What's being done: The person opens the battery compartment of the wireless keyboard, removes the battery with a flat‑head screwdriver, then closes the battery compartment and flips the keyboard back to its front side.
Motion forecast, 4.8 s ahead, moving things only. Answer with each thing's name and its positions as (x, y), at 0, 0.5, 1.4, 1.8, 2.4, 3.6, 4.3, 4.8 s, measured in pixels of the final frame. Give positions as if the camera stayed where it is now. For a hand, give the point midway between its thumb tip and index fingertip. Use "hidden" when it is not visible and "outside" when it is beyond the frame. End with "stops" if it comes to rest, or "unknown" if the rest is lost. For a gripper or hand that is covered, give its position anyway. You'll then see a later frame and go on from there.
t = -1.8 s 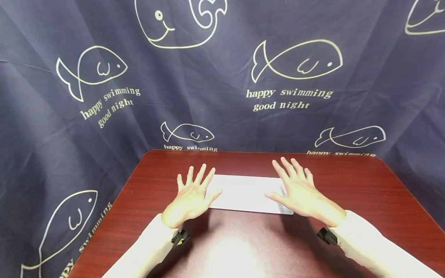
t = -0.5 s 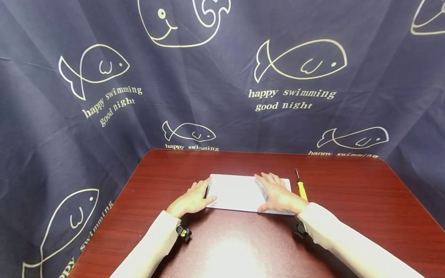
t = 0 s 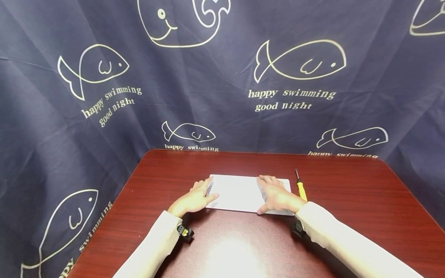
white wireless keyboard: (250, 195) (249, 192) (233, 177) (226, 176) (218, 174) (225, 172) (232, 171) (240, 171)
left hand: (219, 186) (220, 180) (209, 149) (206, 149) (204, 148) (217, 153) (230, 164) (237, 175)
right hand: (261, 195) (262, 195) (250, 187) (240, 188) (231, 187) (236, 169) (240, 158) (249, 153)

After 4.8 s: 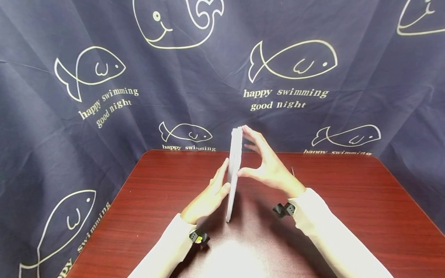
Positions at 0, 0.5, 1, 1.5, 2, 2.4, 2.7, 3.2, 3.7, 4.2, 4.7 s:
white wireless keyboard: (235, 168) (244, 170) (252, 176) (253, 180) (245, 184) (244, 192) (243, 194) stops
left hand: (233, 172) (239, 180) (240, 189) (233, 193) (221, 191) (219, 196) (220, 196) (217, 193) stops
right hand: (244, 151) (257, 155) (276, 160) (286, 171) (280, 183) (279, 195) (277, 200) (276, 196) (268, 182) stops

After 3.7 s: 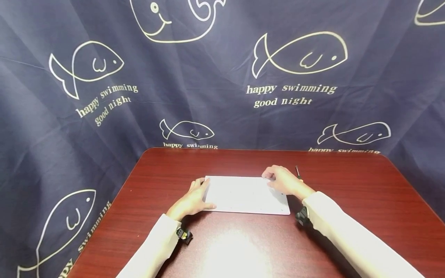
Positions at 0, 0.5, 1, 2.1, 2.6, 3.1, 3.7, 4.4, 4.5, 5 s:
yellow-handled flat-head screwdriver: (300, 178) (300, 178) (300, 178) (300, 178) (300, 178) (299, 181) (298, 163) (274, 165) (273, 165) (269, 164)
right hand: (271, 181) (273, 181) (273, 180) (271, 172) (299, 182) (311, 191) (312, 156) (292, 159) (291, 159) (286, 161)

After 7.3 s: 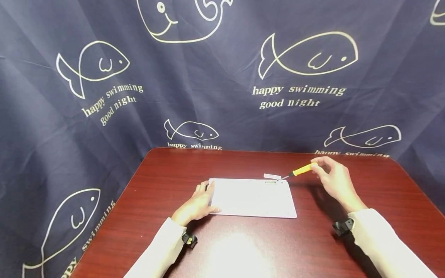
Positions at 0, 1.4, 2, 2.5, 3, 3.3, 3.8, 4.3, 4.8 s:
yellow-handled flat-head screwdriver: (297, 172) (312, 173) (309, 184) stops
left hand: (221, 196) (222, 196) (221, 196) (222, 196) (221, 195) (223, 195) (270, 188) (280, 187) (276, 186)
right hand: (316, 164) (330, 179) (318, 196) (314, 189) (290, 198) stops

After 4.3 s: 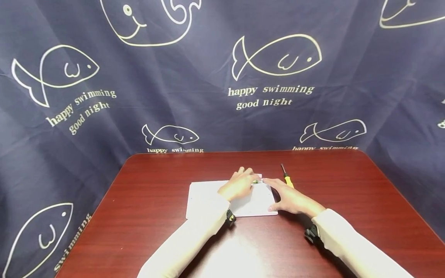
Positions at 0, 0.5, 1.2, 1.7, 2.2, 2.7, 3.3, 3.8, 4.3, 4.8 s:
small green battery: (255, 182) (255, 181) (257, 178) (242, 164) (202, 169) (197, 176) stops
left hand: (261, 185) (257, 183) (260, 179) (247, 166) (208, 165) (201, 171) (200, 172) (199, 172) (199, 194) (198, 200)

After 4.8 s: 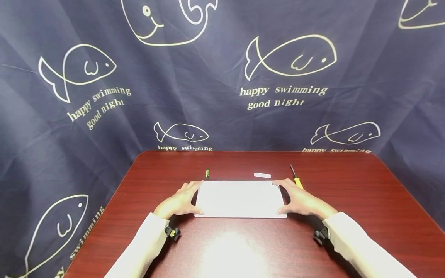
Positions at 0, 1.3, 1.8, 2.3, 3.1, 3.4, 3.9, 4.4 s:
small white battery cover: (262, 175) (262, 176) (263, 178) (265, 184) stops
right hand: (279, 198) (271, 176) (273, 177) (275, 183) (275, 183) (275, 182) (275, 183) (273, 192)

